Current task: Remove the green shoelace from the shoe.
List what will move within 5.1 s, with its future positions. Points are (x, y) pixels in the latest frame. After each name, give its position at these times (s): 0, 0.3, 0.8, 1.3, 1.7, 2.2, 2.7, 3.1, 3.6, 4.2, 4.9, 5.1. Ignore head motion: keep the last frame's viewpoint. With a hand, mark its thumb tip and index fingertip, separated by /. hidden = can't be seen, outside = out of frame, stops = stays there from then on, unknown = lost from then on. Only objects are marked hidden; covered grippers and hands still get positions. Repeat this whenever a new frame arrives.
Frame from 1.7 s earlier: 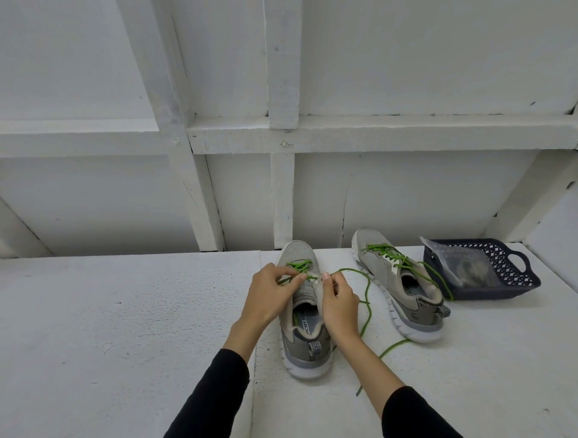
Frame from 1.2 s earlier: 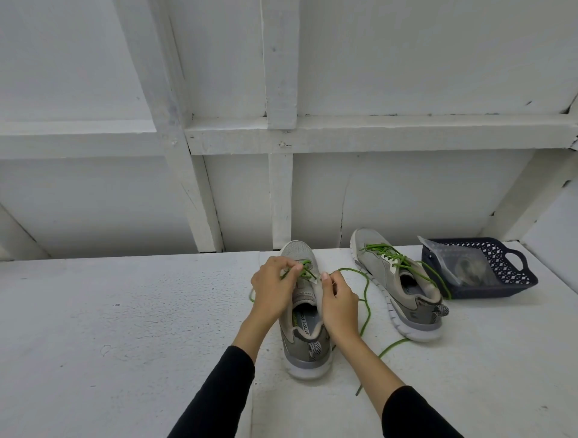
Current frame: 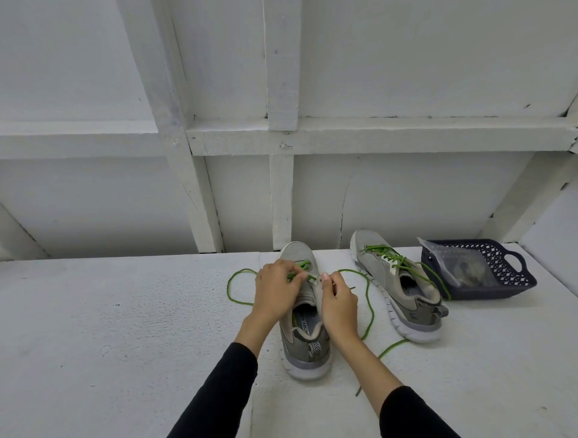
green shoelace: (303, 269) (301, 270) (299, 271) (301, 270) (298, 270) (298, 270) (290, 272) (299, 271) (289, 272) (309, 272) (296, 271) (297, 273)
left hand: (305, 270)/(305, 274) (276, 249)/(283, 255) (271, 268)/(274, 267) (297, 276)/(294, 276) (287, 274)/(286, 277) (279, 280)/(282, 282) (279, 282)/(282, 281) (278, 283)/(284, 283) (279, 280)/(288, 288) (275, 277)/(284, 270) (280, 276)/(282, 288) (279, 277)/(286, 288)
right hand: (326, 273)/(325, 292) (326, 273)/(326, 293) (325, 274)/(326, 294) (320, 273)/(320, 288) (316, 270)/(322, 285) (314, 269)/(319, 274) (293, 275)/(291, 273) (330, 273)/(328, 273) (291, 274)/(289, 273) (343, 244)/(339, 254) (302, 271)/(299, 274) (304, 263)/(300, 271)

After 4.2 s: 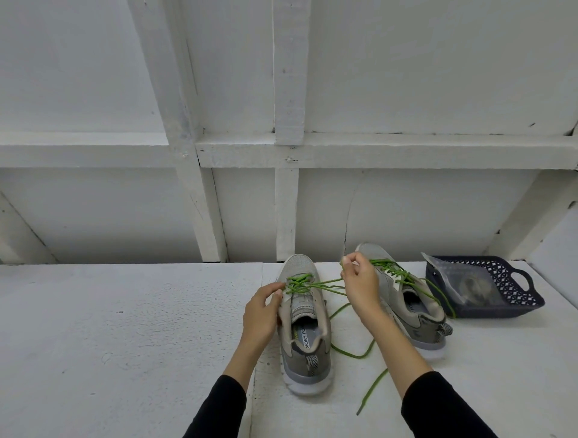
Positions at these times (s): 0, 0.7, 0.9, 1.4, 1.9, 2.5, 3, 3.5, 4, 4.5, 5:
green shoelace: (312, 285) (298, 284) (300, 285) (303, 286) (306, 284) (310, 284) (306, 284) (314, 281) (305, 283) (309, 282) (303, 283)
left hand: (278, 289)/(286, 282) (283, 287)/(284, 300) (282, 289)/(288, 301) (282, 289)/(289, 299) (282, 289)/(289, 299) (283, 289)/(293, 300) (286, 287)/(291, 289) (310, 282)/(309, 287) (283, 270)/(286, 266) (297, 271)/(303, 282) (263, 263)/(270, 273)
right hand: (346, 257)/(342, 268) (304, 283)/(302, 287) (307, 275)/(302, 283) (318, 264)/(318, 277) (322, 266)/(317, 275) (336, 288)/(342, 292) (325, 284)/(326, 301) (331, 288)/(328, 306) stops

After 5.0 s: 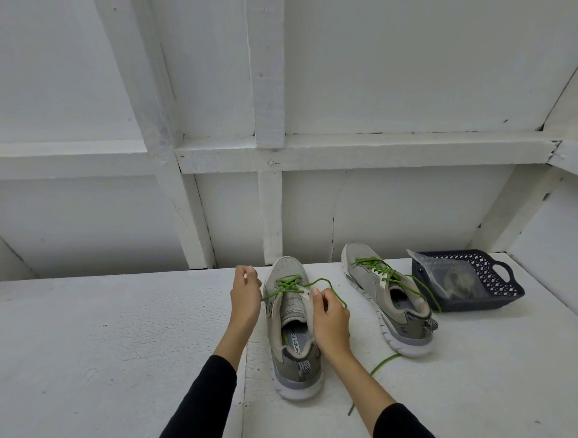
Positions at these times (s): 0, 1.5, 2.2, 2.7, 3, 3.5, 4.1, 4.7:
left hand: (250, 268)/(257, 277) (293, 279)/(293, 281) (243, 266)/(249, 273) (287, 278)/(285, 280) (286, 282)/(287, 287) (255, 294)/(250, 301) (284, 286)/(280, 287) (269, 285)/(267, 291)
right hand: (315, 289)/(318, 309) (316, 289)/(318, 309) (316, 288)/(316, 308) (315, 289)/(316, 308) (316, 288)/(317, 309) (316, 289)/(318, 309) (311, 288)/(312, 300) (309, 283)/(313, 292)

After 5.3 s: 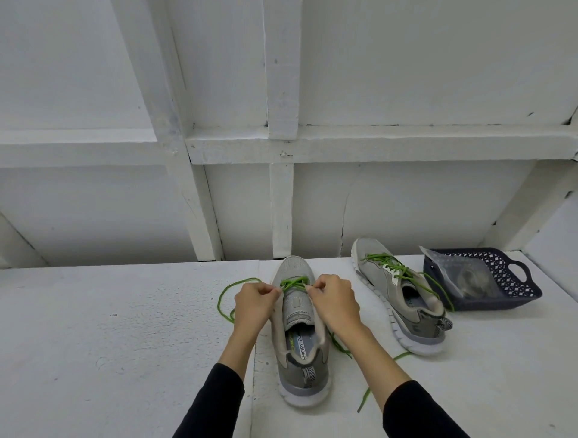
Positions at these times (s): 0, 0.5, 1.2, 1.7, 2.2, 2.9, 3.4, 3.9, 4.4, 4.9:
green shoelace: (294, 284) (286, 289) (299, 284) (288, 286) (303, 286) (289, 287) (308, 287) (308, 287) (290, 288) (297, 286)
right hand: (309, 282)/(313, 289) (299, 286)/(288, 283) (327, 270)/(323, 258) (298, 280)/(294, 286) (341, 262)/(338, 270) (296, 278)/(293, 289) (348, 261)/(347, 276) (330, 265)/(334, 260) (290, 289)/(288, 287) (320, 263)/(315, 269)

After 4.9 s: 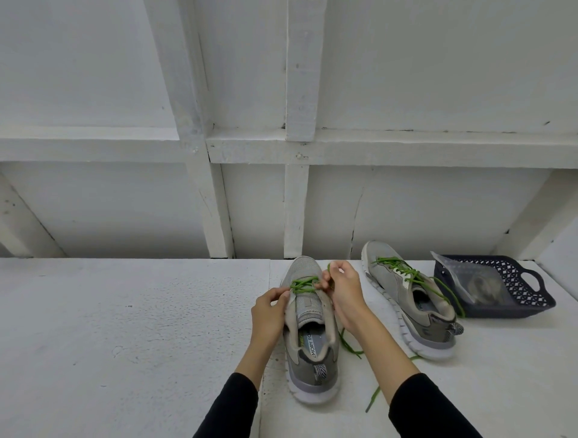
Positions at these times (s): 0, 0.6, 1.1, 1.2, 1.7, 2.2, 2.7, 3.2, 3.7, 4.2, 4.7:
green shoelace: (309, 284) (316, 285) (311, 284) (311, 284) (323, 282) (312, 281) (320, 282) (309, 283) (315, 283) (306, 281) (315, 282)
left hand: (286, 289)/(292, 287) (286, 290)/(293, 289) (290, 289)/(294, 288) (298, 285)/(298, 277) (316, 279)/(316, 285) (297, 264)/(296, 258) (313, 277)/(312, 286) (275, 248)/(277, 254) (309, 276)/(309, 271) (279, 247)/(288, 256) (312, 278)/(307, 278)
right hand: (331, 264)/(327, 269) (339, 290)/(335, 302) (321, 282)/(327, 297) (326, 283)/(328, 299) (333, 295)/(329, 301) (334, 294)/(329, 304) (334, 293)/(331, 308) stops

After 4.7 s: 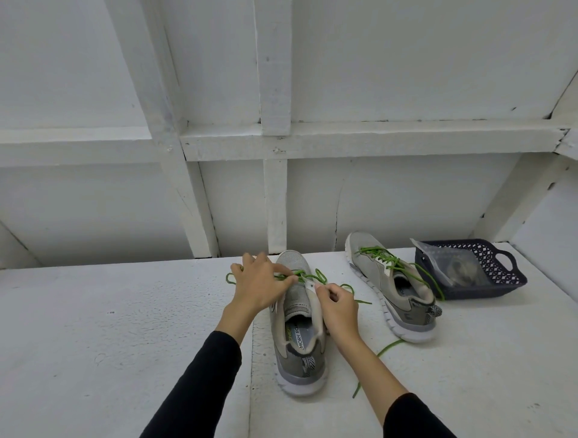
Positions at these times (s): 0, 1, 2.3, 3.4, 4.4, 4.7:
green shoelace: (299, 275) (290, 277) (292, 276) (290, 275) (288, 275) (312, 277)
left hand: (295, 271)/(291, 272) (252, 252)/(252, 261) (274, 281)/(272, 283) stops
right hand: (318, 285)/(317, 300) (319, 285)/(319, 301) (315, 272)/(318, 278) (306, 263)/(301, 265) (294, 260)/(292, 268) (341, 248)/(343, 252)

